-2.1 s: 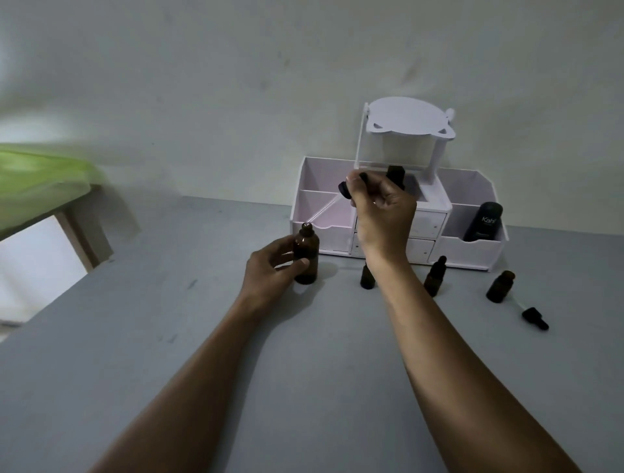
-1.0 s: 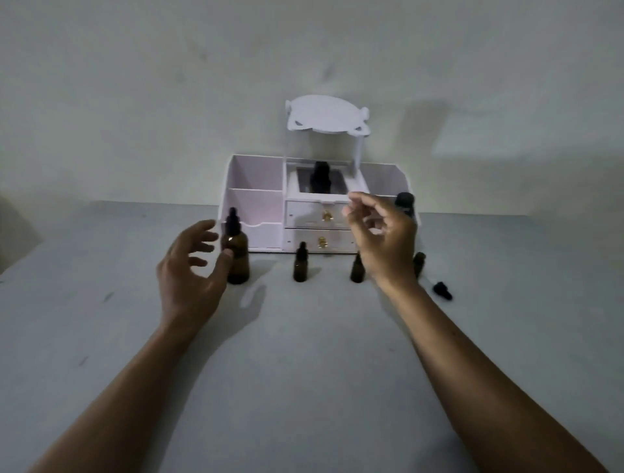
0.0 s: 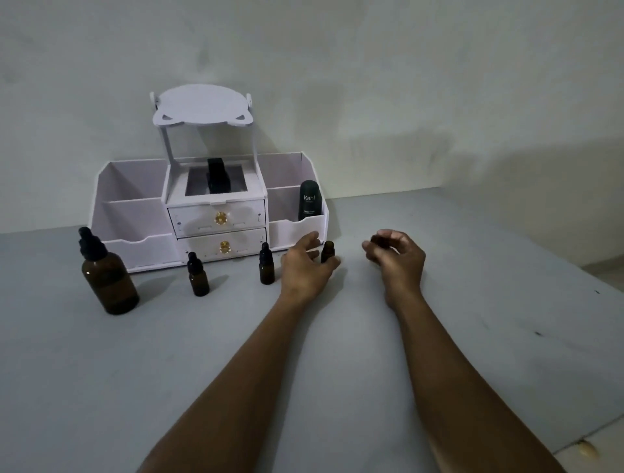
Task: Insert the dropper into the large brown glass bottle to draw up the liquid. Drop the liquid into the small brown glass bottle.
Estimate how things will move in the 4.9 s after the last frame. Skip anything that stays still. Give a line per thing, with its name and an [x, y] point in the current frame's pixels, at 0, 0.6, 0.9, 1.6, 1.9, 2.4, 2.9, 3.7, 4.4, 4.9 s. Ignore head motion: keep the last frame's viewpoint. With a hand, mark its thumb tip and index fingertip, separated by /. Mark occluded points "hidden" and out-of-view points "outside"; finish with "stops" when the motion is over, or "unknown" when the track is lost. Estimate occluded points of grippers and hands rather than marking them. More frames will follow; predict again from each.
small black-capped glass dropper: [379, 242] [355, 226] [344, 229] [332, 239] [332, 239] stops
left hand: [340, 258]/[316, 234] [330, 260]/[321, 242] [332, 259]/[330, 245] [330, 260]/[332, 246] stops
right hand: [365, 247]/[377, 237] [348, 236]/[354, 223] [339, 237]/[344, 221] [330, 241]/[331, 226] [330, 242]/[330, 224] [331, 237]/[335, 222] [330, 239]/[333, 230] [331, 240]/[331, 231] stops

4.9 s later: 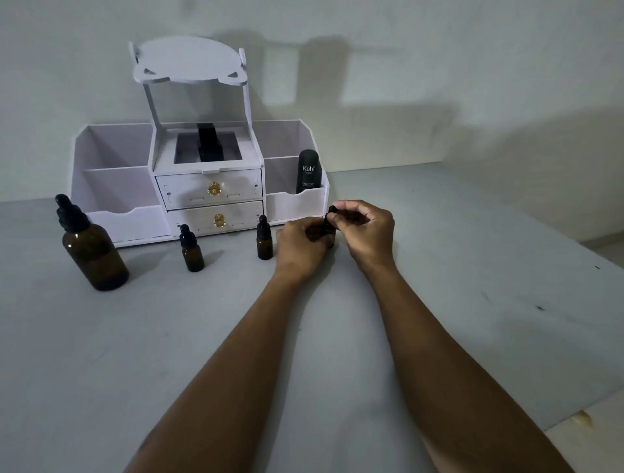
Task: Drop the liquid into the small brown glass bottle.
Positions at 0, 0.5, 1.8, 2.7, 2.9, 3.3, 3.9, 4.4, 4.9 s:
left hand: [330, 238]/[333, 223] [303, 261]/[294, 232] [99, 273]/[89, 243] stops
right hand: [331, 218]/[335, 207] [349, 201]/[352, 194] [68, 213]/[70, 184] [68, 213]/[78, 194] [77, 213]/[74, 192] [69, 217]/[73, 195] [69, 219]/[74, 198] [73, 215]/[75, 197] [66, 216]/[78, 202]

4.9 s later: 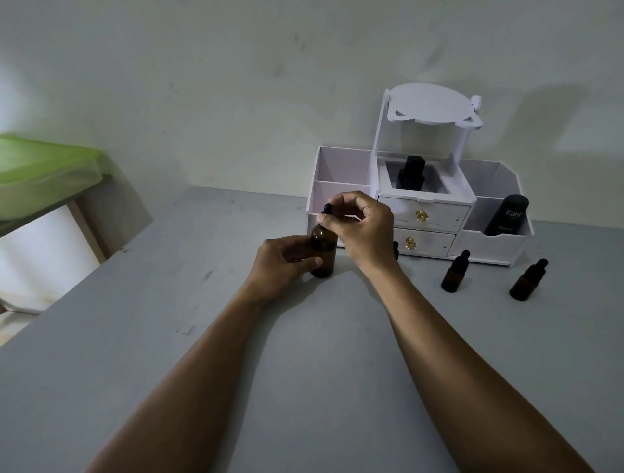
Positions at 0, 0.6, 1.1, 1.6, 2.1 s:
left hand: [318, 262]/[314, 237] [317, 261]/[315, 238] [317, 262]/[314, 239] [315, 263]/[313, 239] [308, 279]/[304, 261]
right hand: [322, 215]/[331, 206] [323, 219]/[328, 204] [329, 215]/[330, 197] [330, 217]/[329, 200] [317, 302]/[310, 287]

